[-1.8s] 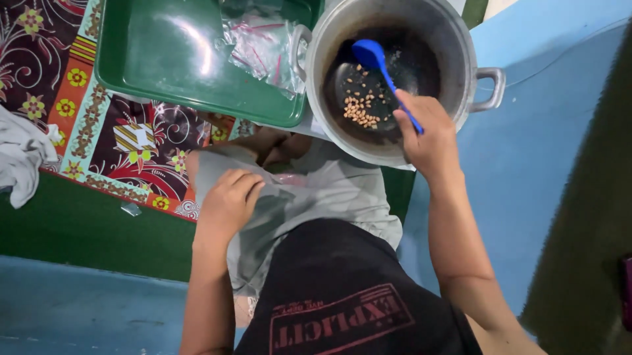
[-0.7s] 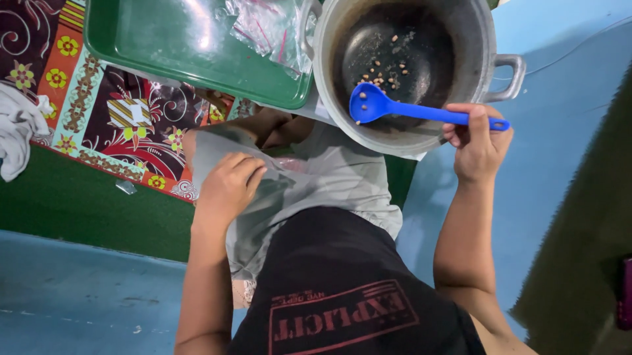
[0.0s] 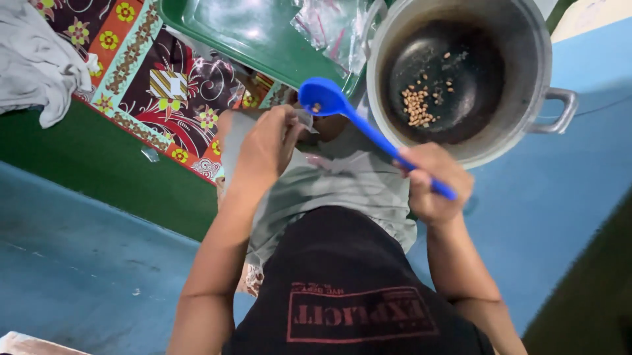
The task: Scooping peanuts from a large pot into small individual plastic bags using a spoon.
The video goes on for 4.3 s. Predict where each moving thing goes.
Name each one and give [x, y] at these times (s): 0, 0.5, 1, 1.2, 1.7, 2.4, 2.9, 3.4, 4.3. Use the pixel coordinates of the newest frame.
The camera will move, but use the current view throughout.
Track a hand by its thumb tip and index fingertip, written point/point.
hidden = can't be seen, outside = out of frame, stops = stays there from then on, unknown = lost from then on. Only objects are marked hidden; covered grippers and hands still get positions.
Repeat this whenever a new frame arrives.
blue plastic spoon: [369, 131] [372, 146] [364, 174] [366, 172] [362, 179] outside [454, 222] [404, 207] [397, 205]
small clear zip bag: [302, 120] [308, 118] [326, 173] [329, 169] [327, 175] hidden hidden hidden hidden
left hand: [304, 127]/[292, 117] [306, 125]/[299, 120] [323, 174]/[327, 170] [324, 172]/[327, 164] [325, 176]/[323, 177] [331, 183]/[331, 174] [300, 147]/[301, 136] [311, 35]/[289, 21] [283, 28]/[284, 30]
right hand: [410, 173]/[400, 151] [414, 214]/[395, 179] [337, 173]/[334, 162] [336, 173]/[336, 166] [335, 178]/[335, 179] outside [387, 245]/[368, 230] [336, 206]/[359, 209] [333, 207]/[342, 202]

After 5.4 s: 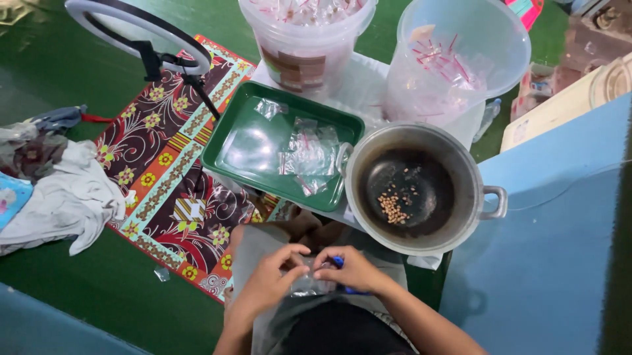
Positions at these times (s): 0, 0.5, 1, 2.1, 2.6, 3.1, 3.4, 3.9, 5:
blue plastic spoon: [346, 274] [345, 259] [343, 261] [372, 269] [382, 269] [439, 182] [415, 212] [423, 206] [359, 225]
small clear zip bag: [309, 276] [308, 254] [312, 264] [319, 265] [291, 262] [293, 241] [293, 237] [295, 234] [298, 220]
left hand: [302, 271]/[307, 253] [291, 260]/[293, 239] [306, 265]/[308, 258] [310, 282]/[314, 276] [288, 264]/[288, 256] [288, 249]/[287, 244] [290, 243]/[289, 241] [293, 243]/[291, 241] [297, 224]/[290, 222]
right hand: [319, 279]/[317, 272] [323, 261]/[320, 258] [320, 264]/[316, 259] [327, 271]/[337, 273] [381, 238]/[368, 245] [447, 203]/[449, 190] [432, 225]/[427, 216] [453, 222]/[441, 214] [392, 250]/[383, 234]

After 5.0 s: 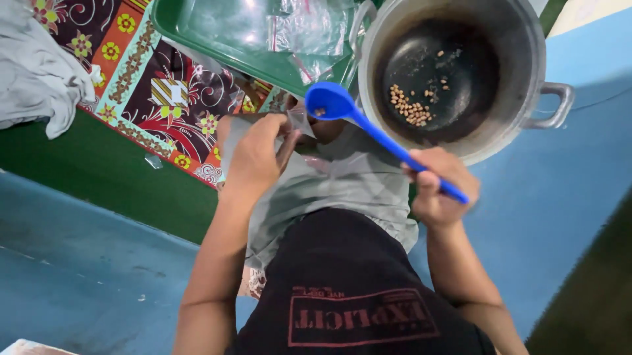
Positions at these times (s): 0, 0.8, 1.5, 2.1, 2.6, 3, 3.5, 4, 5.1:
blue plastic spoon: [380, 138] [404, 176] [373, 186] [424, 186] [445, 194] [464, 201] [406, 208] [397, 200] [373, 176]
small clear zip bag: [300, 124] [296, 139] [322, 176] [404, 133] hidden hidden hidden hidden hidden
small clear zip bag: hidden hidden hidden hidden hidden hidden hidden [256, 16] [319, 165]
left hand: [299, 129]/[289, 126] [305, 144]/[292, 144] [321, 175]/[322, 173] [323, 178]/[319, 153] [314, 190]/[316, 176] [292, 166]/[292, 153] [273, 22]/[257, 1] [257, 28]/[254, 8] [311, 169]/[312, 163]
right hand: [420, 175]/[410, 152] [423, 184]/[392, 171] [330, 181]/[328, 175] [443, 129]/[449, 141] unknown

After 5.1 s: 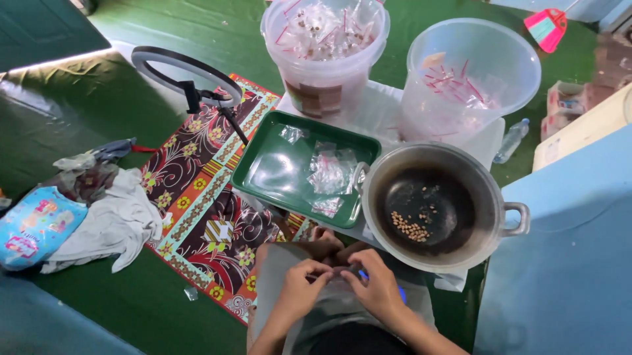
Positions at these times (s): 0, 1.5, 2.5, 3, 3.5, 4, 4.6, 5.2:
blue plastic spoon: [380, 284] [382, 290] [426, 228] [441, 232] [385, 244] [369, 253] [376, 277] [378, 283]
small clear zip bag: [336, 275] [332, 278] [322, 248] [326, 248] [331, 242] [328, 237] [351, 280] [354, 280]
left hand: [329, 278]/[331, 274] [324, 280]/[328, 272] [320, 255]/[321, 252] [325, 255]/[325, 252] [329, 241]/[323, 238] [328, 240]/[323, 239] [347, 282]/[351, 276] [353, 279]/[349, 280]
right hand: [345, 278]/[347, 266] [373, 275]/[360, 271] [440, 248]/[434, 235] [472, 248]/[457, 238] [417, 266]/[406, 251] [398, 299]/[389, 275] [357, 281]/[352, 275] [357, 282]/[358, 283]

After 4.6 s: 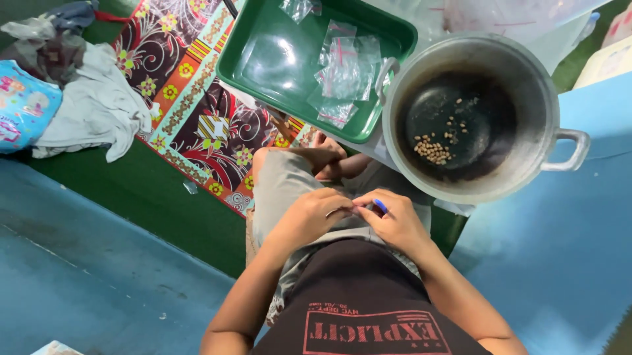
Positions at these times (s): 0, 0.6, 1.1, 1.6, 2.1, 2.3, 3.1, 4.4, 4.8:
blue plastic spoon: [381, 207] [382, 213] [461, 218] [473, 209] [488, 197] [431, 280] [471, 328] [399, 230] [394, 210]
small clear zip bag: [353, 209] [355, 209] [524, 150] hidden hidden hidden hidden hidden hidden
small clear zip bag: hidden hidden hidden hidden hidden hidden [332, 83] [354, 199] [351, 201]
left hand: [348, 212]/[352, 205] [355, 208]/[350, 208] [353, 210]/[355, 192] [337, 216]/[339, 204] [323, 181]/[326, 169] [334, 121]/[339, 96] [328, 92]/[319, 93] [347, 207]/[338, 206] [347, 207]/[348, 193]
right hand: [359, 210]/[354, 203] [359, 211]/[360, 212] [501, 171]/[510, 176] unknown

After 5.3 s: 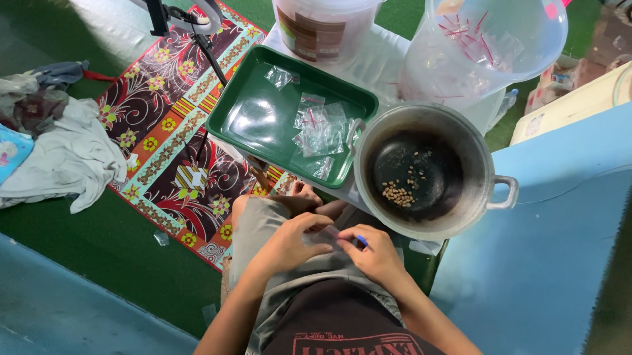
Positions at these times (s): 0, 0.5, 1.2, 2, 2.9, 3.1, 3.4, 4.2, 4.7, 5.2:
blue plastic spoon: [363, 243] [362, 243] [362, 242] [380, 257] [426, 237] [459, 188] [424, 190] [435, 193] [367, 206] [363, 214]
small clear zip bag: [330, 235] [333, 239] [331, 240] [337, 244] [316, 228] [314, 222] [314, 221] [313, 210] [314, 203] [307, 204]
left hand: [332, 248]/[332, 224] [327, 240]/[329, 239] [330, 244]/[329, 243] [326, 245]/[324, 249] [312, 239]/[311, 233] [313, 232]/[314, 225] [314, 232]/[313, 227] [317, 217]/[315, 215] [311, 205]/[303, 200] [307, 203]/[301, 202]
right hand: [338, 242]/[337, 240] [336, 242]/[336, 240] [330, 247]/[337, 242] [341, 250]/[346, 251] [505, 241]/[441, 226] [495, 208]/[479, 199] [432, 208]/[431, 195] [464, 208]/[454, 200] [400, 235]/[394, 219] [392, 257]/[381, 234]

